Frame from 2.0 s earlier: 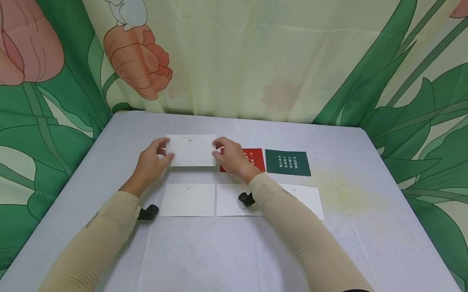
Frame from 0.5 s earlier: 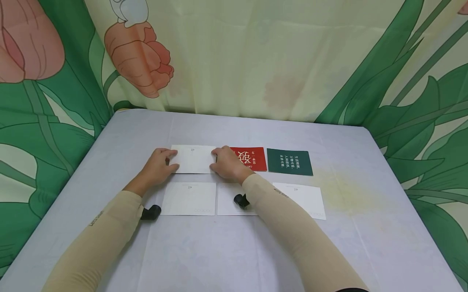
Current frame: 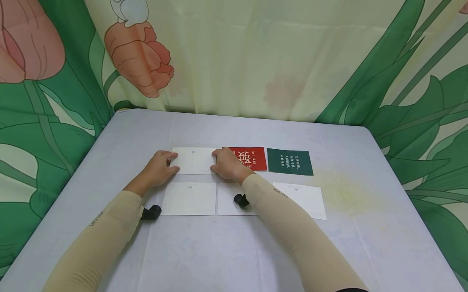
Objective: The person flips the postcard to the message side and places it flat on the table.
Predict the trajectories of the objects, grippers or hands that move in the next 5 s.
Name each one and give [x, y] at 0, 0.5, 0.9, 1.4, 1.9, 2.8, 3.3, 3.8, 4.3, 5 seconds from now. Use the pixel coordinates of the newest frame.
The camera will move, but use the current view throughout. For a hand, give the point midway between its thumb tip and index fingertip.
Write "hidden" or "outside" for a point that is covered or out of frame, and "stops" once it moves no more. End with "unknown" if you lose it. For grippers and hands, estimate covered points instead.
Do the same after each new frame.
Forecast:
left hand: [178, 161] [178, 162] [185, 159] [215, 161] [230, 164] [232, 163] [231, 164] [227, 158] [223, 145] [223, 148]
right hand: [214, 161] [213, 160] [221, 156] [249, 156] [258, 158] [261, 161] [261, 161] [263, 154] [266, 144] [266, 148]

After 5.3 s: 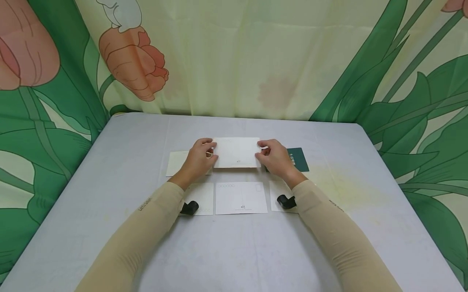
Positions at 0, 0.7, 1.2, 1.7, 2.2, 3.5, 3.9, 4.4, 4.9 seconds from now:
red postcard with white back: [237, 152] [237, 156] [236, 159] stops
right hand: [260, 149] [258, 154] [257, 157] [257, 160] [256, 161] [256, 162] [257, 160] [269, 154] [293, 152]

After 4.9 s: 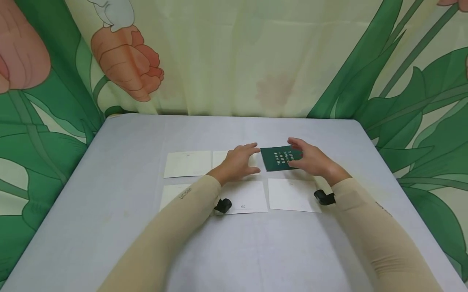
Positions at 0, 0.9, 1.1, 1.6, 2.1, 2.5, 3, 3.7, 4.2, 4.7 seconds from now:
left hand: [263, 160] [276, 162] [273, 162] [273, 161] [274, 161] [275, 162] [266, 148] [268, 151] [265, 156] [266, 159]
right hand: [291, 150] [297, 156] [298, 157] [297, 158] [301, 158] [306, 155] [311, 145] [308, 148] [305, 152] [304, 156]

